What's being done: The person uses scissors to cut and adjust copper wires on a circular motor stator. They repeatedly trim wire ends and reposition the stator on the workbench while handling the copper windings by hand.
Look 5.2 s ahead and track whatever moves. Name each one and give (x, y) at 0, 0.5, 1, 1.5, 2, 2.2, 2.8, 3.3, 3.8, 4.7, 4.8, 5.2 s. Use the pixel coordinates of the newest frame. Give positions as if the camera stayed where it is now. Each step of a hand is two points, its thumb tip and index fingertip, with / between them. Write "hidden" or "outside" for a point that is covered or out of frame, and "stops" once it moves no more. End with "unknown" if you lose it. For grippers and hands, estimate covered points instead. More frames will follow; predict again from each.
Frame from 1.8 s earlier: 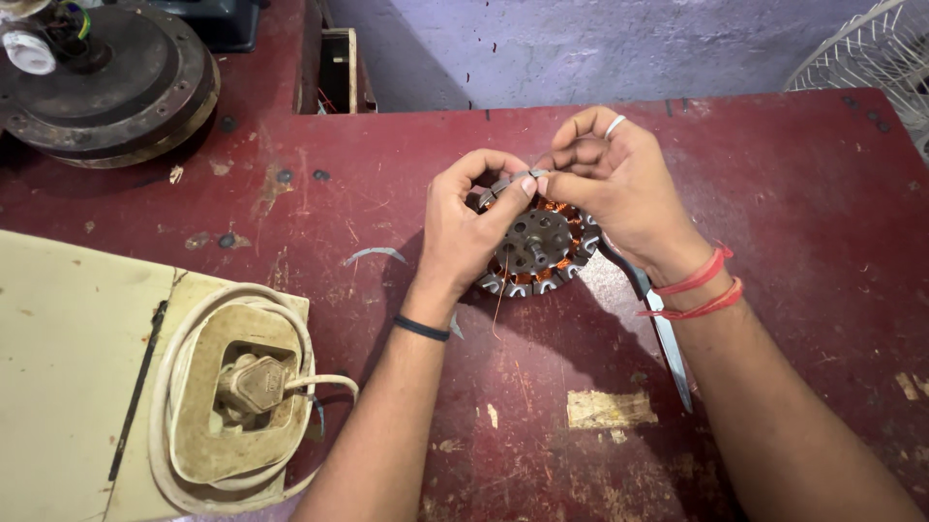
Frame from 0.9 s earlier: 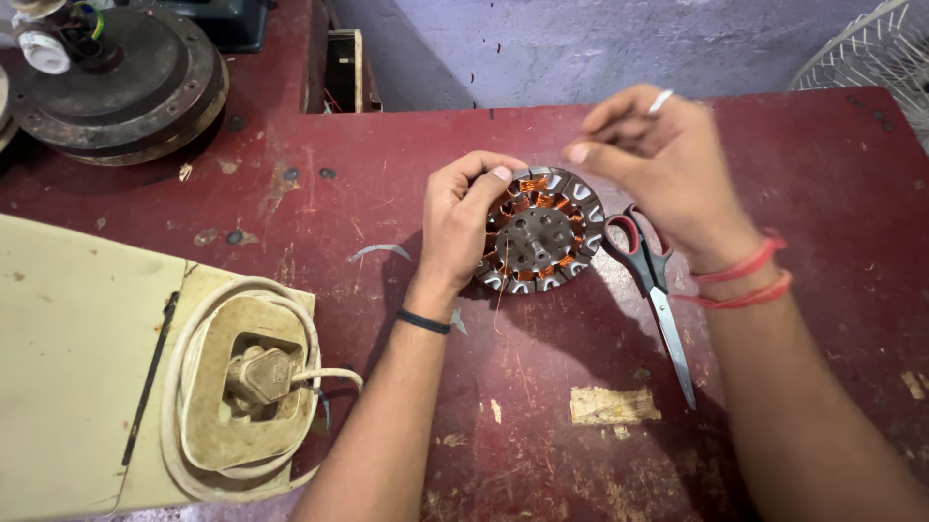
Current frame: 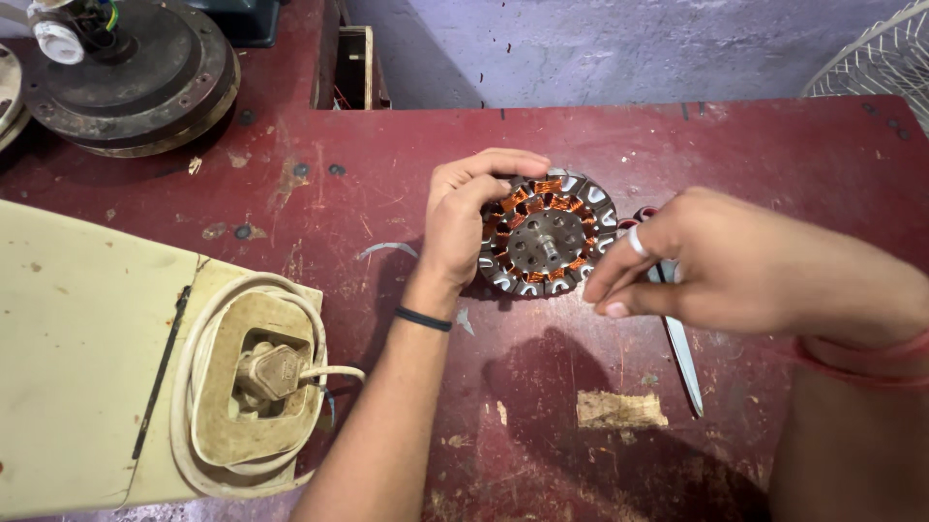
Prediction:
thin copper wire strand: (569, 261) (585, 183) (585, 182) (584, 181) (584, 180) (580, 178) (569, 170) (546, 183) (541, 206) (542, 226) (542, 217) (551, 219)
left hand: (502, 185)/(538, 169) (542, 190)/(536, 171) (550, 194)/(538, 175) (504, 181)/(541, 147) (498, 173)/(537, 138) (534, 186)/(543, 143) (548, 195)/(547, 122) (515, 193)/(543, 162) (502, 182)/(522, 175) (538, 186)/(546, 166) (531, 182)/(549, 165) (521, 175)/(547, 174)
right hand: (622, 309)/(587, 296) (630, 207)/(620, 199) (606, 158)/(586, 139) (575, 179)/(593, 109) (632, 203)/(609, 201) (631, 171)/(619, 158) (593, 179)/(564, 147) (566, 189)/(556, 150) (558, 218)/(559, 203) (552, 250)/(554, 253) (565, 241)/(560, 241) (570, 231)/(568, 235)

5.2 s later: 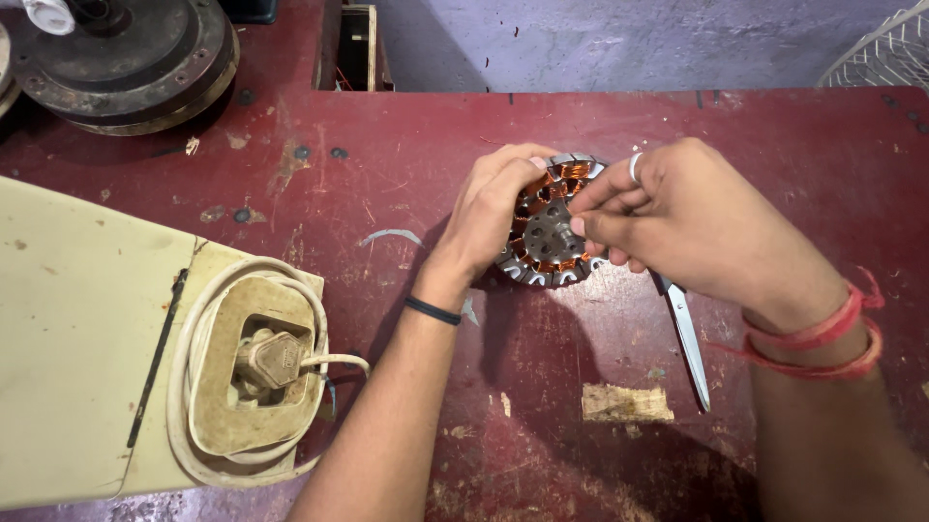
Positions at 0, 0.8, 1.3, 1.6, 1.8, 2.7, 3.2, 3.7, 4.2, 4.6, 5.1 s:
thin copper wire strand: (563, 210) (523, 273) (544, 299) (557, 276) (567, 259) (624, 159) (583, 217) (595, 182) (597, 224) (603, 200) (612, 167)
left hand: (533, 164)/(559, 164) (534, 178)/(562, 152) (548, 167)/(556, 154) (560, 181)/(555, 158) (561, 180)/(559, 155) (617, 171)/(626, 172) (606, 172)/(603, 181) (598, 161)/(601, 172) (595, 205)/(618, 202) (577, 143)/(571, 192) (609, 162)/(631, 161)
right hand: (583, 223)/(581, 227) (548, 292)/(534, 298) (592, 184)/(590, 151) (593, 315)/(554, 280) (581, 346)/(574, 337) (633, 160)/(631, 144) (629, 139)/(629, 136) (650, 112)/(641, 125) (666, 113)/(655, 123) (699, 101)/(693, 102) (646, 127)/(637, 132)

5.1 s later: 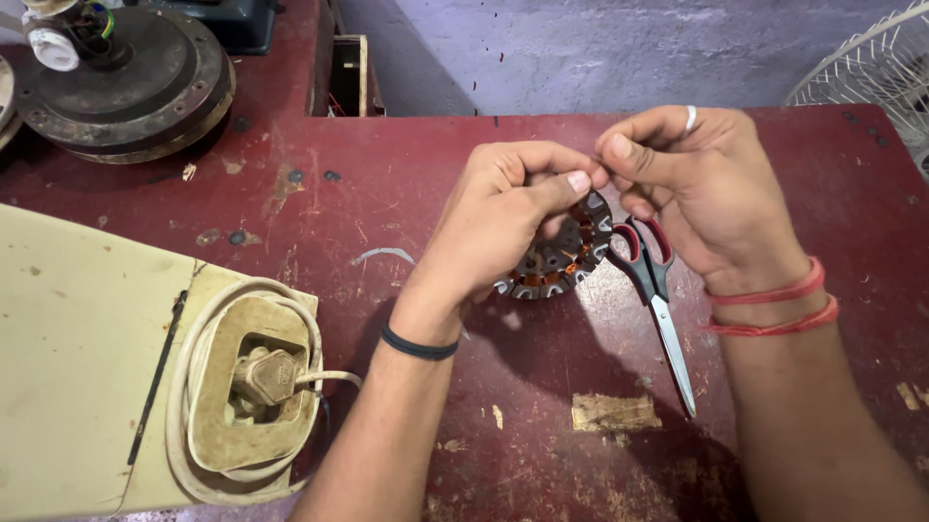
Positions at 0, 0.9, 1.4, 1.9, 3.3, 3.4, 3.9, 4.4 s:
scissors with black and red handles: (656, 302) (659, 299) (682, 223) (633, 50) outside outside outside (751, 22)
thin copper wire strand: (589, 181) (578, 177) (571, 177) (568, 181) (563, 190) stops
left hand: (587, 177)/(607, 175) (577, 168)/(597, 167) (577, 165)/(582, 167) (576, 163)/(577, 173) (567, 166)/(568, 175) stops
right hand: (620, 143)/(612, 148) (634, 242)/(641, 214) (746, 157)/(744, 155) (744, 88)/(759, 72) (782, 85)/(737, 53) (798, 86)/(730, 61) (872, 126)/(749, 35) (794, 110)/(705, 70)

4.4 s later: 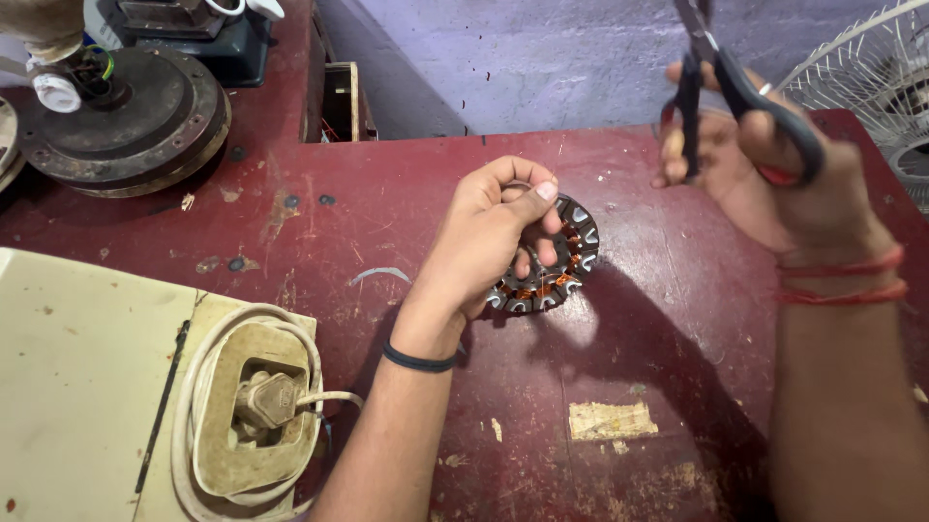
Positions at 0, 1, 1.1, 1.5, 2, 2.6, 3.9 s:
scissors with black and red handles: (708, 51) (600, 214) (603, 214) (670, 126) (614, 230) (621, 237) (665, 238)
thin copper wire strand: (546, 206) (550, 221) (551, 221) (549, 206) (552, 211) (565, 211) (515, 329)
left hand: (549, 184)/(552, 192) (558, 208)/(568, 209) (559, 206)/(565, 211) (552, 183)/(558, 190) (559, 182)/(563, 184) (575, 185)/(579, 184) (498, 307)/(500, 307)
right hand: (758, 128)/(675, 91) (629, 314)/(599, 232) (636, 303)/(619, 236) (647, 190)/(673, 144) (660, 266)/(637, 217) (604, 249)/(618, 219) (587, 392)/(553, 379)

